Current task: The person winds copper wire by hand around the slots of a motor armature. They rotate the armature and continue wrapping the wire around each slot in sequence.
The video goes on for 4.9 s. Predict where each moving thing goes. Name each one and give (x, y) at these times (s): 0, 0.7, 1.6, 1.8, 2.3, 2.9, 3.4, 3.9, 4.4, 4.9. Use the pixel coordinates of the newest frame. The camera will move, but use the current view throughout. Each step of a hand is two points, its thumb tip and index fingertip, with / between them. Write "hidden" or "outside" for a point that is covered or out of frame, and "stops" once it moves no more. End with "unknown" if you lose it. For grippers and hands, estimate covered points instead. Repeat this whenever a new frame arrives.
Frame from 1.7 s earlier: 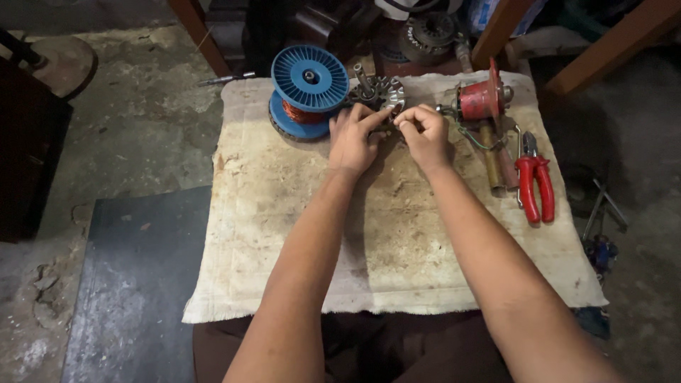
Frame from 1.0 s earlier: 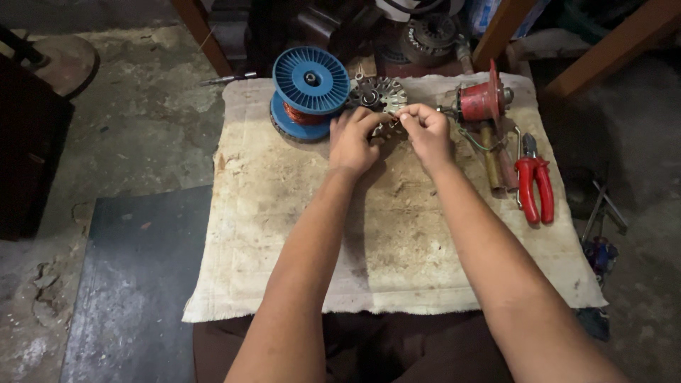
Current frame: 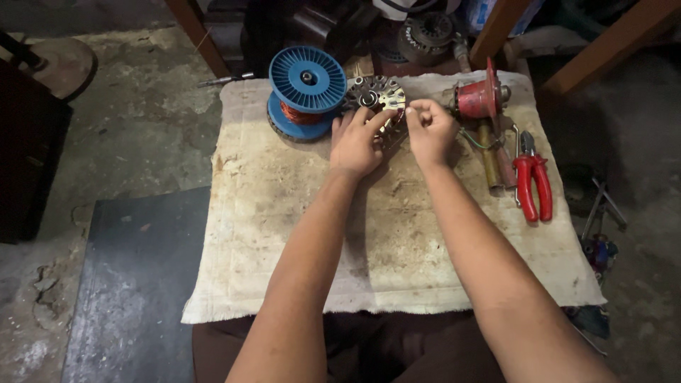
thin copper wire strand: (404, 111) (392, 127) (390, 121) (389, 118) (397, 108) (403, 108) (401, 109) (403, 112) (396, 123) (388, 129)
left hand: (377, 147)/(395, 112) (379, 141)/(388, 112) (383, 137)/(383, 107) (380, 135)/(380, 112) (379, 145)/(385, 117) (381, 140)/(397, 108) (381, 138)/(390, 105) (383, 141)/(392, 109) (382, 136)/(383, 107) (381, 135)/(381, 113)
right hand: (409, 108)/(410, 106) (399, 131)/(394, 130) (396, 125)/(394, 121) (392, 121)/(394, 119) (403, 108)/(393, 109) (410, 106)/(409, 103) (407, 111)/(408, 106) (409, 110)/(411, 111) (402, 126)/(398, 115) (395, 135)/(391, 129)

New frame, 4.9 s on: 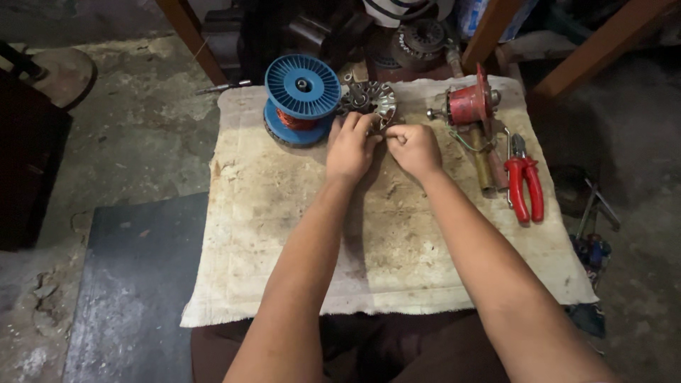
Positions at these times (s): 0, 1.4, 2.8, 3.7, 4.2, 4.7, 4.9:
thin copper wire strand: (384, 133) (400, 117) (389, 130) (392, 117) (399, 112) (394, 129) (395, 120)
left hand: (378, 139)/(377, 117) (380, 147)/(395, 118) (375, 140)/(363, 122) (376, 113)/(382, 106) (369, 136)/(374, 114) stops
right hand: (391, 139)/(387, 133) (403, 113)/(402, 115) (396, 134)/(394, 129) (399, 119)/(396, 114) (412, 112)/(402, 112) (401, 131)/(405, 97) (396, 115)/(398, 113)

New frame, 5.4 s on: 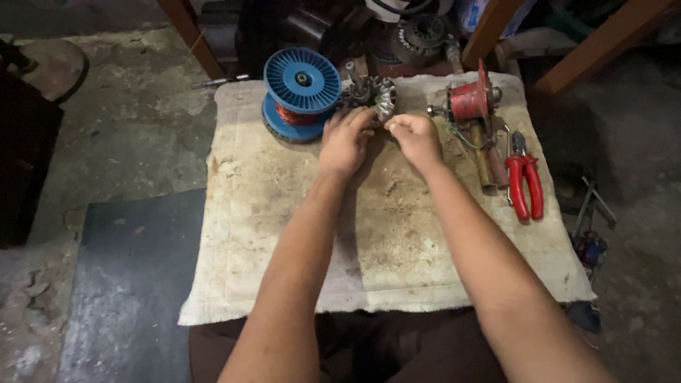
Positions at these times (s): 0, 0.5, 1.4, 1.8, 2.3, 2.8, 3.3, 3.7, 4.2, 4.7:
thin copper wire strand: (385, 126) (378, 118) (386, 102) (399, 99) (400, 95) (399, 115) (394, 122) (396, 121) (390, 127) (383, 132)
left hand: (373, 137)/(375, 111) (369, 136)/(371, 110) (372, 144)/(391, 110) (368, 141)/(383, 105) (372, 138)/(383, 105) (373, 139)/(384, 107) (385, 144)/(393, 109) (377, 143)/(393, 110) stops
right hand: (388, 123)/(383, 120) (391, 116)/(380, 120) (390, 102)/(392, 101) (402, 95)/(406, 99) (406, 93)/(412, 96) (403, 120)/(402, 110) (395, 131)/(398, 129) (399, 130)/(402, 129) (395, 132)/(396, 129) (394, 137)/(390, 133)

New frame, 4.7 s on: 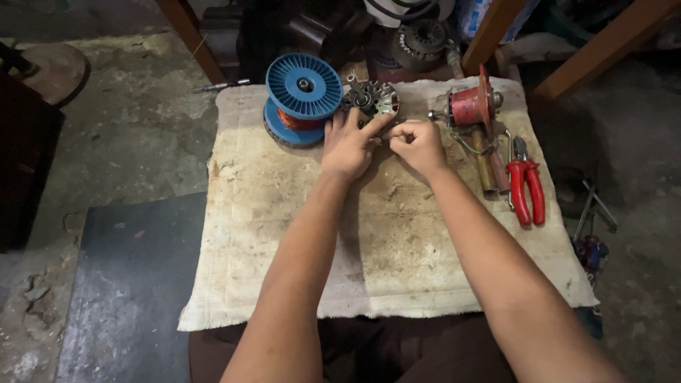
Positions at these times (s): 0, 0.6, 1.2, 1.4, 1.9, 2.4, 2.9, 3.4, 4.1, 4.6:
blue spool of copper wire: (301, 100) (301, 100) (291, 105) (302, 98) (299, 90) (296, 90) (292, 90) (292, 88) (290, 103) (292, 102)
left hand: (377, 143)/(391, 114) (359, 140)/(360, 121) (366, 132)/(369, 135) (411, 172)/(420, 171) (328, 142)/(327, 140) (344, 130)/(342, 115) (344, 129)/(339, 125) (322, 140)/(318, 138) (376, 147)/(378, 136) (419, 234)/(428, 227)

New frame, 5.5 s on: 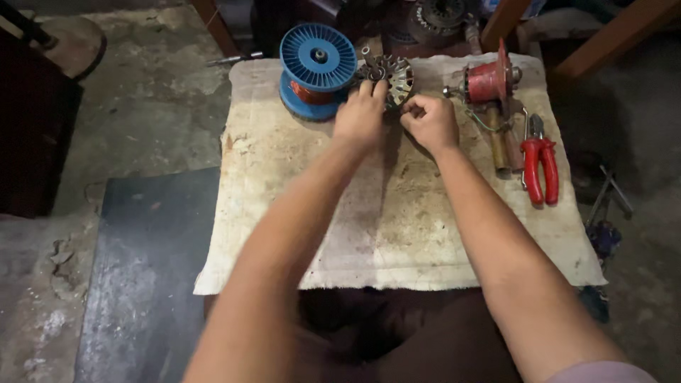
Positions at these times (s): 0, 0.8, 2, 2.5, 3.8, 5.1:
thin copper wire strand: (401, 113) (407, 108) (398, 116) (405, 110) (411, 96) (402, 112)
left hand: (378, 125)/(381, 86) (390, 123)/(403, 94) (387, 121)/(402, 93) (384, 124)/(402, 94) (389, 123)/(407, 95) (389, 125)/(401, 93)
right hand: (404, 115)/(406, 111) (403, 112)/(407, 104) (401, 118)/(406, 122) (413, 109)/(409, 110) (415, 102)/(416, 93) (407, 118)/(411, 119)

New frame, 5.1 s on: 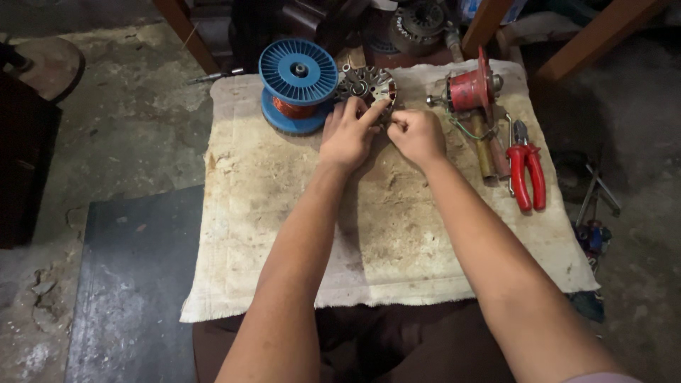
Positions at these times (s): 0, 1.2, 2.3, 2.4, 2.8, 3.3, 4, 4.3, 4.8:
thin copper wire strand: (389, 119) (392, 108) (389, 121) (387, 122) (393, 115) (400, 104) (406, 110) (394, 110) (393, 110)
left hand: (376, 133)/(386, 101) (375, 135)/(387, 114) (374, 131)/(384, 120) (373, 132)/(385, 119) (379, 140)/(394, 115) (381, 136)/(389, 106) (380, 125)/(377, 97) stops
right hand: (394, 125)/(398, 126) (395, 111)/(390, 111) (400, 122)/(392, 122) (401, 120)/(394, 121) (403, 116)/(398, 117) (407, 103)/(404, 105) (420, 112)/(414, 109) (389, 114)/(409, 72) (396, 113)/(396, 111)

